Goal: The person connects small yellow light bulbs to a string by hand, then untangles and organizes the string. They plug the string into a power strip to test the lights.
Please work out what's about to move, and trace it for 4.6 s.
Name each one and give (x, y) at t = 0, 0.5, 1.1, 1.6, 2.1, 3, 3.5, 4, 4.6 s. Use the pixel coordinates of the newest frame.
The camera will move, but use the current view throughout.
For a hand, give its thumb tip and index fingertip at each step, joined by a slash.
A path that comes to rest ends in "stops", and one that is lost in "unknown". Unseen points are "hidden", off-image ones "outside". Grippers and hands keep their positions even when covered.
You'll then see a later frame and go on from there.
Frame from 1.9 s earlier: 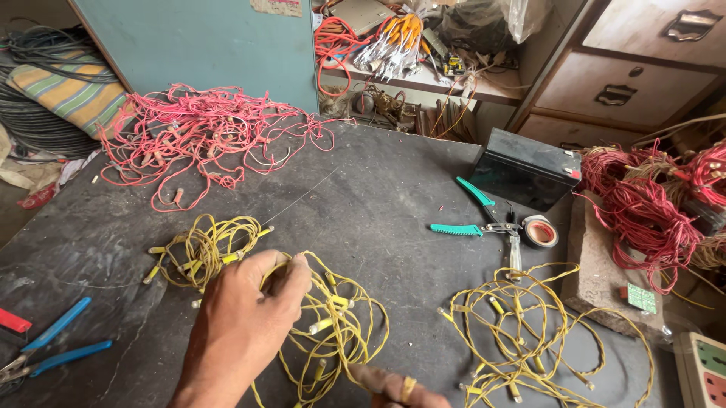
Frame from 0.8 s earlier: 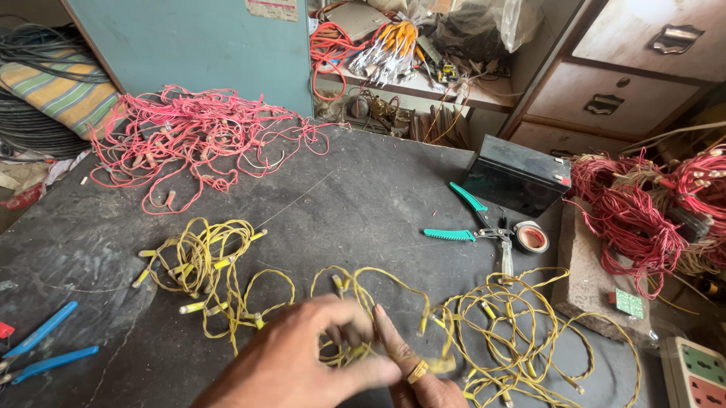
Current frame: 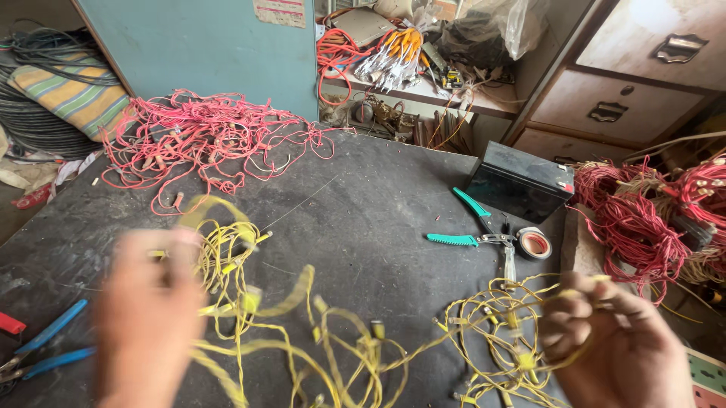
yellow string of small light bulbs: (346, 334) (337, 343) (327, 347) (335, 297) (367, 313) (374, 311) (388, 318) (360, 301) (368, 304)
left hand: (180, 239)/(172, 242) (24, 270)/(26, 282) (37, 237)/(36, 256) (95, 228)/(82, 239) (411, 323)/(380, 271) (466, 354)/(457, 301) (335, 257)/(336, 268) (178, 221)/(209, 208) (257, 228)/(285, 235)
right hand: (612, 291)/(604, 301) (565, 325)/(554, 322) (381, 382)/(394, 354) (610, 267)/(586, 264) (531, 292)/(498, 276) (584, 305)/(560, 307) (481, 346)/(488, 315) (514, 372)/(524, 370) (562, 355)/(555, 333)

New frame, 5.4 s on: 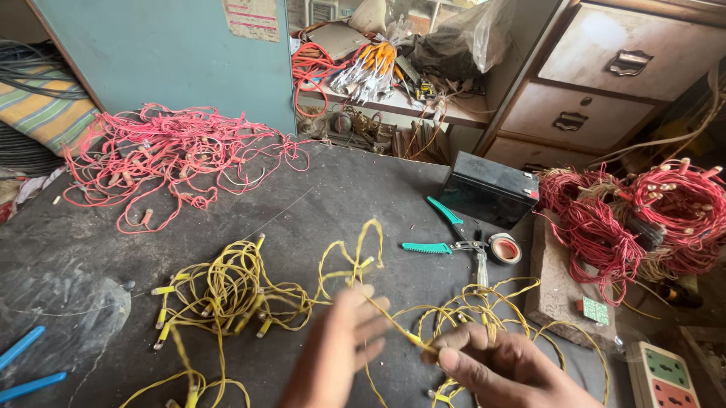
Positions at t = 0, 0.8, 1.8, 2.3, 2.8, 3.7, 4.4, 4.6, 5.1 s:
yellow string of small light bulbs: (357, 312) (362, 325) (338, 320) (315, 325) (267, 350) (315, 241) (352, 317) (365, 313) (359, 319)
left hand: (351, 288)/(375, 300) (336, 270)/(350, 304) (198, 239)/(244, 271) (66, 254)/(79, 237) outside outside (283, 355)/(274, 310) (311, 313)/(304, 321) (315, 305)/(316, 309)
right hand: (455, 355)/(445, 363) (457, 350)/(445, 342) (424, 373)/(423, 375) (465, 380)/(469, 356) (579, 308)/(583, 292) (317, 83)/(312, 89) (364, 379)/(372, 370) (365, 397)/(368, 390) (377, 380)/(369, 367)

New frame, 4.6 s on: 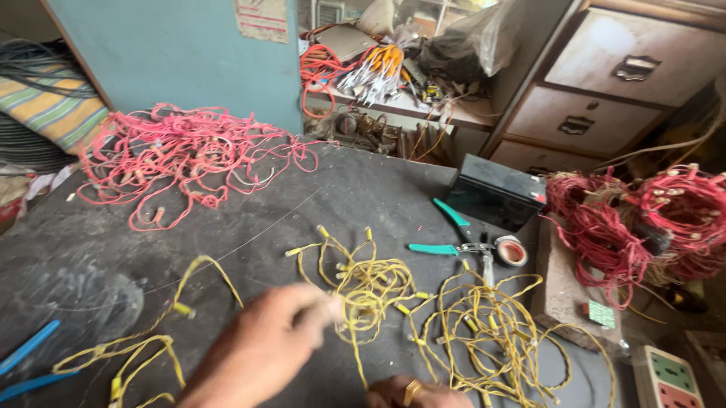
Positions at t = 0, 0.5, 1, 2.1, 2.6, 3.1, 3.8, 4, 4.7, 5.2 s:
yellow string of small light bulbs: (380, 312) (375, 317) (376, 322) (395, 335) (284, 295) (312, 328) (326, 249) (288, 287) (329, 319) (322, 313)
left hand: (331, 310)/(322, 318) (335, 302)/(334, 306) (346, 283)/(331, 297) (342, 262)/(373, 267) outside (171, 295)/(155, 292) (246, 256)/(240, 212) (260, 289)/(258, 240) (249, 248)/(241, 278) (228, 251)/(244, 277)
right hand: (379, 394)/(381, 388) (390, 378)/(382, 364) (362, 391)/(378, 397) (374, 378)/(374, 367) (492, 318)/(491, 306) (468, 331)/(466, 297) (332, 285)/(318, 271) (317, 340)/(304, 325) (386, 309)/(404, 325) (384, 321)/(377, 295)

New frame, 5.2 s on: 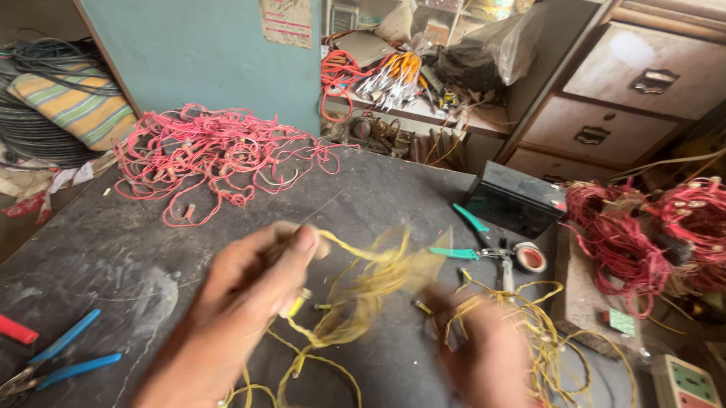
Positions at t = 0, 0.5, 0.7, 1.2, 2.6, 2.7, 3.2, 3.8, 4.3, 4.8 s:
yellow string of small light bulbs: (380, 306) (350, 303) (334, 306) (328, 314) (427, 313) (448, 317) (433, 306) (420, 308) (438, 310) (416, 305)
left hand: (319, 244)/(327, 268) (232, 240)/(249, 253) (180, 232)/(204, 247) (168, 251)/(184, 270) (331, 271)/(279, 232) (351, 273)/(305, 236) (457, 319)/(442, 307) (506, 336)/(490, 331) (486, 311)/(467, 301) (477, 311)/(460, 297)
right hand: (436, 316)/(431, 291) (385, 341)/(379, 329) (396, 326)/(408, 329) (444, 312)/(449, 297) (582, 342)/(597, 315) (553, 356)/(565, 315) (585, 368)/(588, 365) (551, 394)/(559, 393) (592, 389)/(585, 382) (544, 397)/(557, 385)

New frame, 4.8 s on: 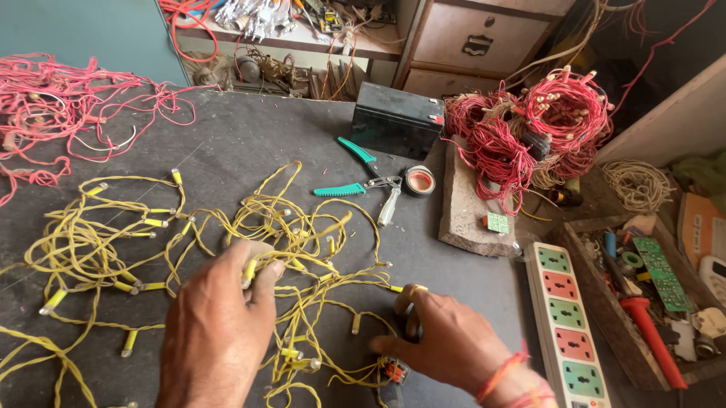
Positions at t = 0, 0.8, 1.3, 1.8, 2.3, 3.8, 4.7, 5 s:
yellow string of small light bulbs: (233, 266) (225, 274) (284, 248) (219, 260) (271, 240) (189, 270) (206, 263) (206, 263)
left hand: (279, 259)/(261, 247) (231, 257)/(218, 248) (279, 285)/(261, 207) (401, 301)/(356, 243) (350, 283)/(315, 224) (344, 261)/(355, 253) (340, 261)/(345, 265) (342, 258)/(344, 264)
right hand: (386, 330)/(403, 312) (431, 327)/(419, 297) (623, 219)/(629, 203) (492, 262)/(482, 257) (560, 204)/(533, 196) (352, 301)/(338, 305) (447, 241)/(431, 251) (449, 239)/(463, 204)

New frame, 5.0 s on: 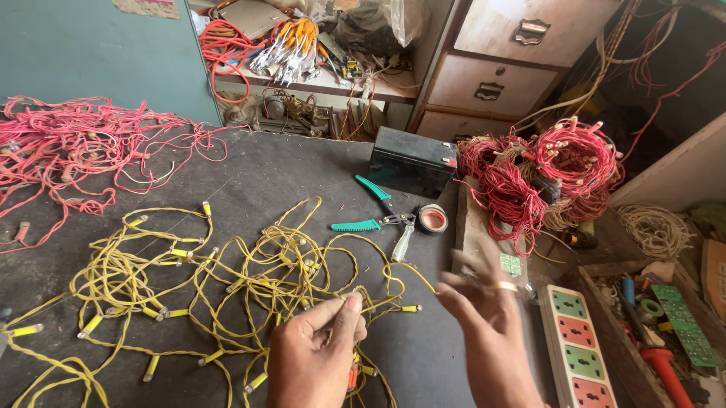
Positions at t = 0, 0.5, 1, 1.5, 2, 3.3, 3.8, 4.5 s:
yellow string of small light bulbs: (238, 295) (244, 296) (242, 295) (248, 292) (252, 292) (234, 302) (349, 295) (480, 285)
left hand: (360, 296)/(361, 301) (386, 312)/(385, 334) (379, 315)/(386, 335) (375, 305)/(372, 297) (405, 314)/(399, 304) (378, 297)/(374, 292) (481, 345)/(450, 326) (660, 324)/(647, 318)
right hand: (457, 283)/(471, 250) (432, 296)/(419, 279) (421, 312)/(400, 293) (404, 314)/(394, 321) (406, 336)/(402, 354) (379, 348)/(388, 324) (564, 355)/(561, 338) outside/(724, 354)

